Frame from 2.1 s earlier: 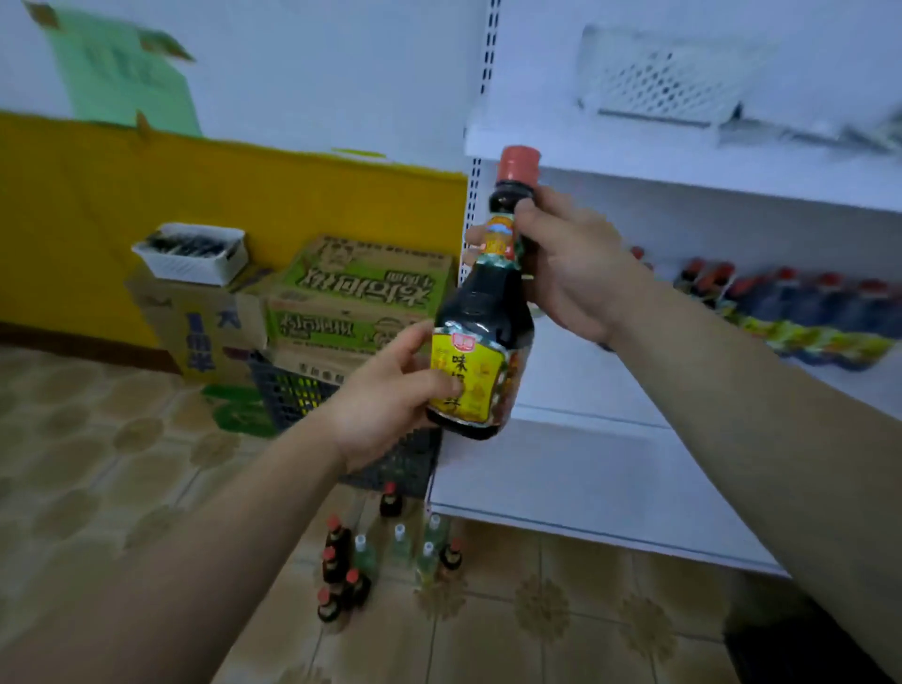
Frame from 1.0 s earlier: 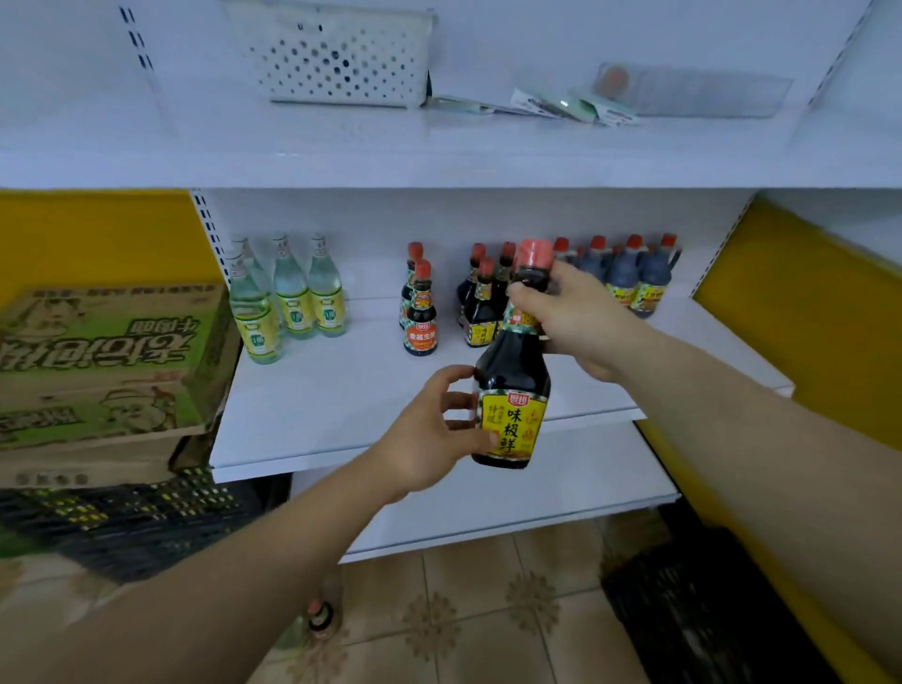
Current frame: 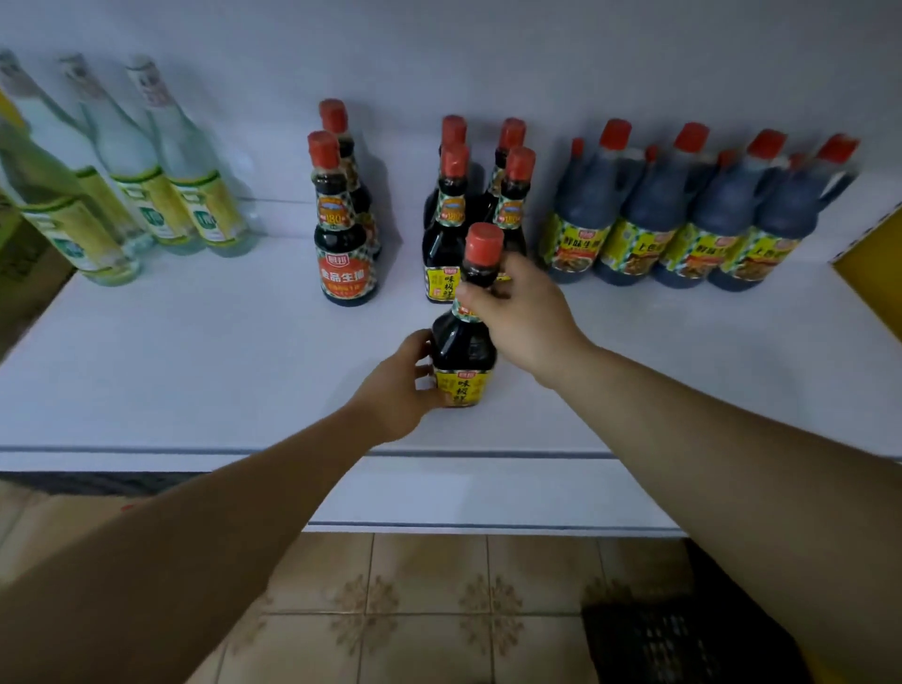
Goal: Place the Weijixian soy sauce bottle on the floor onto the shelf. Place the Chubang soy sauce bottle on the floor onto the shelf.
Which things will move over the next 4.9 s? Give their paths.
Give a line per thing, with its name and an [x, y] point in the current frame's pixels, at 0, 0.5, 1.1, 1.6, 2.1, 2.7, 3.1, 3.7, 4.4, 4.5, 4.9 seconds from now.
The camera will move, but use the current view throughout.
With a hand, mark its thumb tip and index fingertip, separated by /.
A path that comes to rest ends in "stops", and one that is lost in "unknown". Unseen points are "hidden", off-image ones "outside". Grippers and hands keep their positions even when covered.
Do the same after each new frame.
yellow-label Weijixian soy sauce bottle: [465, 340] [461, 288] [453, 272] [472, 258] stops
orange-label Chubang soy sauce bottle: [238, 582] [238, 582] [238, 582] [238, 582] [238, 582] [238, 582] [238, 582] [233, 605] outside outside hidden
left hand: [457, 395]/[443, 335] [440, 346]/[433, 289] [451, 333]/[425, 272] [314, 404]/[294, 344] outside outside/[97, 647] [198, 635]/[184, 606] [212, 651]/[199, 598] outside unknown
right hand: [456, 282]/[464, 265] [446, 266]/[457, 233] [444, 249]/[455, 219] [370, 327]/[404, 307] outside [109, 639]/[126, 614] [182, 606]/[196, 576] [183, 612]/[189, 595] outside outside unknown

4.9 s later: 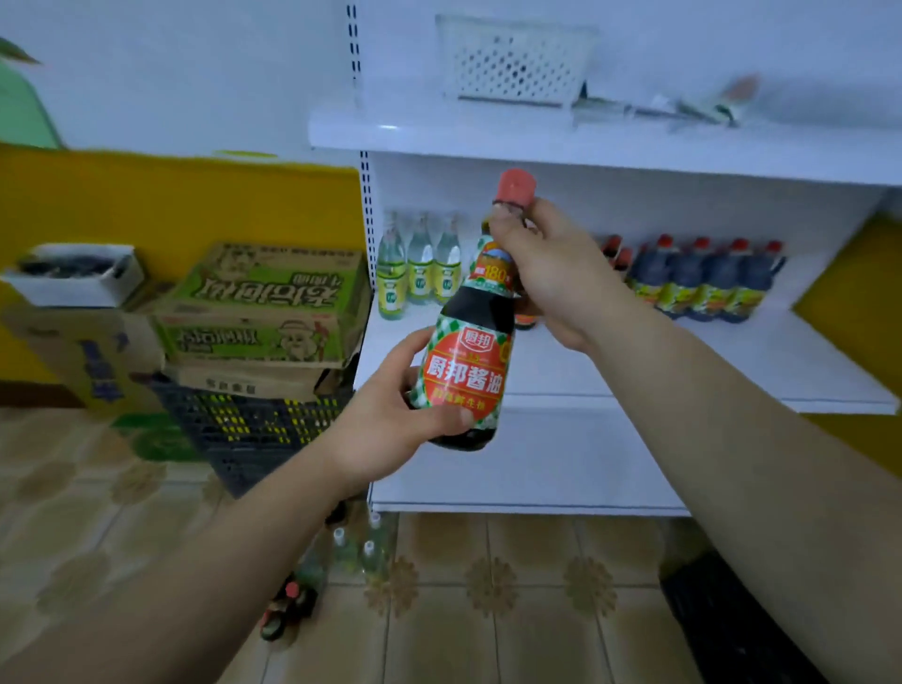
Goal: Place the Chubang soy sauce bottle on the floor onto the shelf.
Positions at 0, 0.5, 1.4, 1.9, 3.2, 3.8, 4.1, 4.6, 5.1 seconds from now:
orange-label Chubang soy sauce bottle: [476, 327] [682, 347] [562, 337] [536, 339] [528, 312] stops
left hand: [472, 418]/[448, 334] [732, 421]/[697, 344] [576, 367]/[564, 322] [550, 364]/[532, 328] [538, 340]/[522, 311] [531, 345]/[508, 318] [505, 370]/[488, 346] [384, 477]/[358, 448] [239, 609]/[216, 586]
right hand: [489, 207]/[485, 206] [745, 241]/[741, 244] [574, 255]/[570, 252] [544, 287]/[543, 278] [538, 280]/[539, 264] [544, 291]/[549, 278] [534, 324]/[539, 315] [396, 415]/[397, 395] [260, 534]/[271, 510]

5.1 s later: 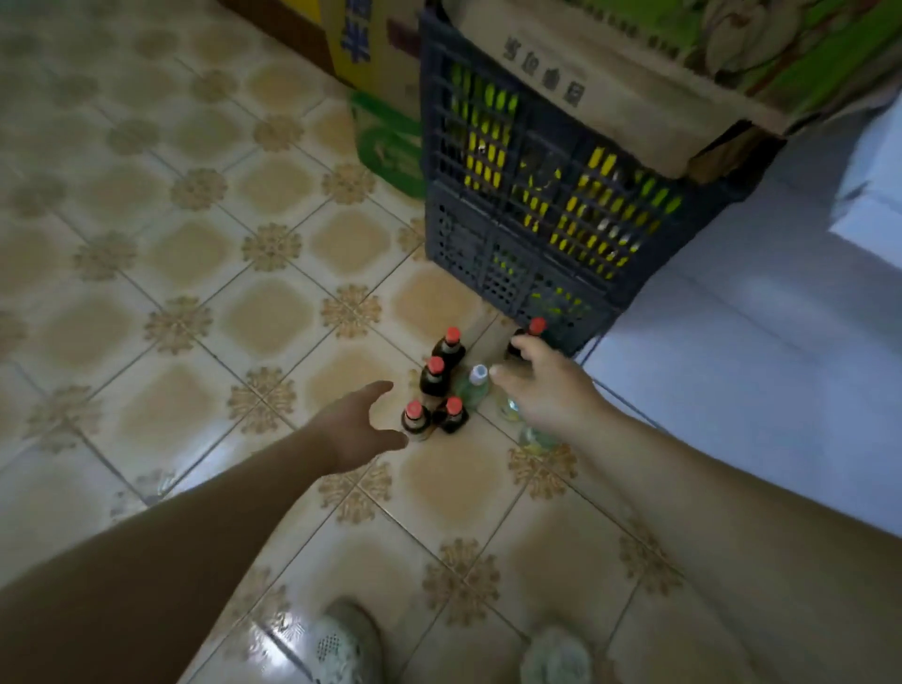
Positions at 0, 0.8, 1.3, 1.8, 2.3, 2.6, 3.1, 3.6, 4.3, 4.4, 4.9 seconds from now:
orange-label Chubang soy sauce bottle: [416, 420] [410, 420] [402, 418] [211, 43] hidden hidden hidden hidden outside outside outside
left hand: [410, 434]/[391, 376] [420, 431]/[407, 402] [412, 421]/[401, 395] unknown
right hand: [487, 359]/[508, 327] [410, 413]/[409, 401] [397, 392]/[392, 381] unknown

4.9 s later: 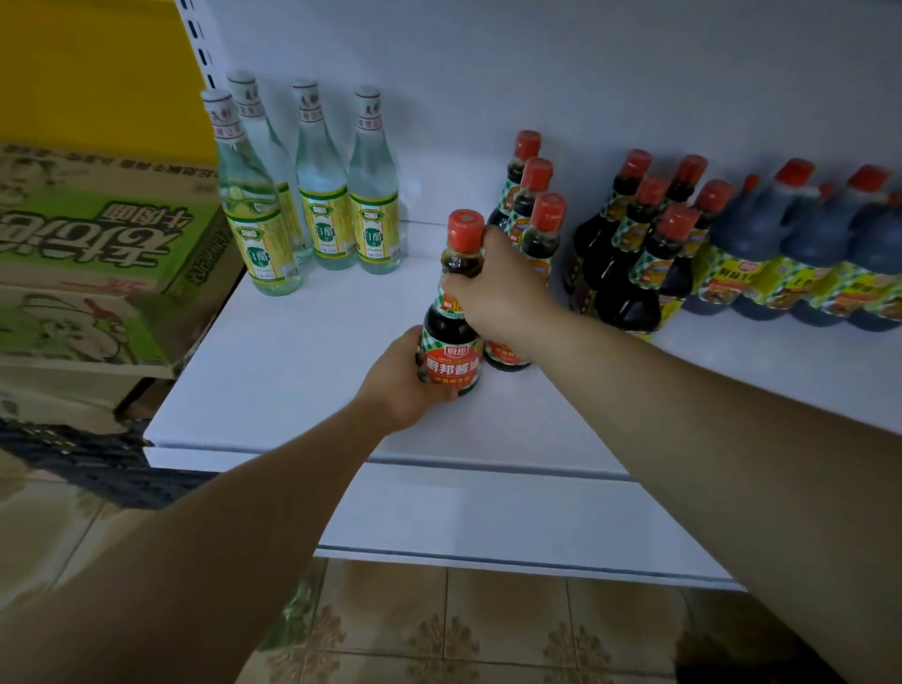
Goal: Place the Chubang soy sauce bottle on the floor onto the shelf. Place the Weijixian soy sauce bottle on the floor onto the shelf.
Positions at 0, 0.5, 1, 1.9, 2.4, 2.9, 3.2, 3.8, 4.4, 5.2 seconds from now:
orange-label Chubang soy sauce bottle: [454, 323] [449, 273] [454, 242] [455, 221] stops
left hand: [458, 392]/[440, 334] [452, 337]/[437, 287] [456, 303]/[442, 258] [465, 279]/[429, 220] [377, 335]/[356, 279] [45, 677]/[33, 592] outside outside outside unknown
right hand: [444, 269]/[454, 247] [447, 222]/[451, 198] [449, 206]/[464, 173] [453, 206]/[490, 154] [393, 271]/[416, 236] [109, 562]/[137, 477] outside/[25, 613] outside/[121, 659] outside unknown

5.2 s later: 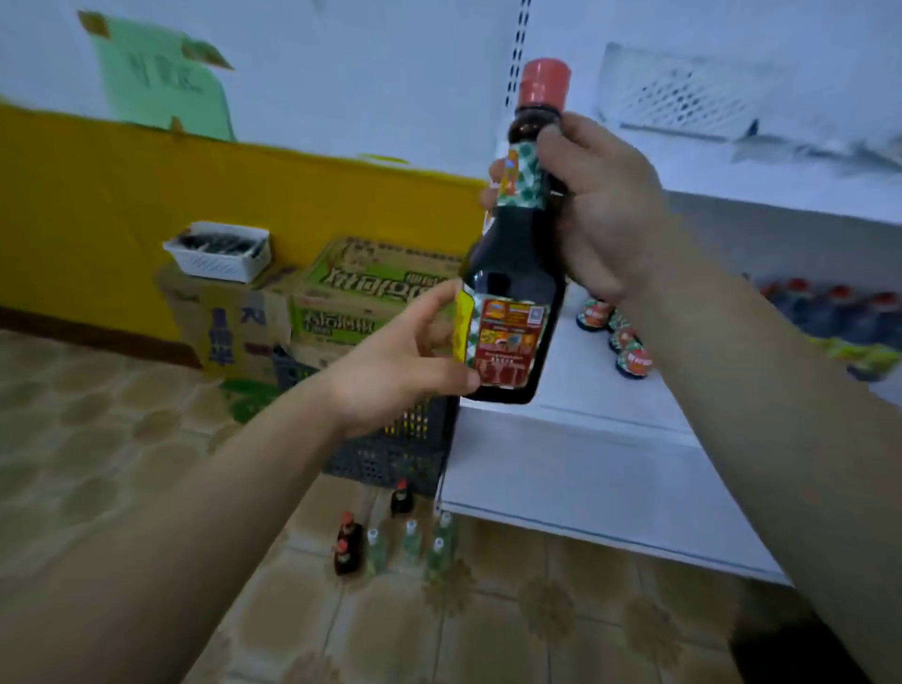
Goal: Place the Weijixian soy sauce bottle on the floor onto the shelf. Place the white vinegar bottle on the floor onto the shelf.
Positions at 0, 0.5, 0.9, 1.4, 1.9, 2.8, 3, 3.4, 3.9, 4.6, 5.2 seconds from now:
yellow-label Weijixian soy sauce bottle: [513, 268] [868, 236] [795, 276] [673, 303] [747, 360] [795, 393] [785, 384] [760, 384] [747, 366] [738, 351] [739, 354]
left hand: [479, 395]/[485, 292] [859, 393]/[849, 231] [772, 379]/[772, 272] [644, 370]/[646, 293] [733, 414]/[722, 347] [780, 439]/[762, 378] [771, 426]/[749, 379] [744, 420]/[728, 386] [728, 395]/[705, 378] [722, 371]/[676, 351] [760, 415]/[720, 377]
right hand: [527, 140]/[511, 141] outside [815, 162]/[822, 153] [689, 223]/[688, 216] [763, 304]/[764, 290] [817, 353]/[824, 337] [805, 351]/[806, 338] [779, 357]/[776, 342] [758, 353]/[760, 335] [744, 339]/[748, 322] [786, 379]/[778, 369]

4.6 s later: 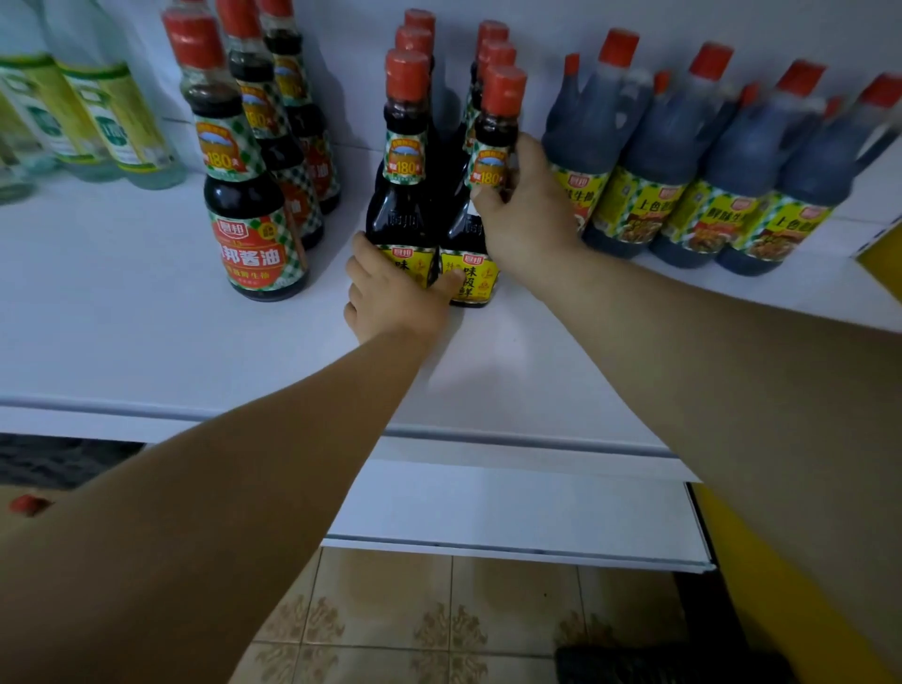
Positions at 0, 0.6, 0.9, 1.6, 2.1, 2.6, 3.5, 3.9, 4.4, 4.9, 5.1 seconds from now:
clear white vinegar bottle: [55, 628] [55, 628] [55, 628] [55, 628] [55, 628] [47, 628] hidden hidden hidden hidden outside
left hand: [454, 269]/[359, 230] [253, 424]/[228, 278] unknown
right hand: [477, 184]/[492, 143] [384, 268]/[435, 237] unknown

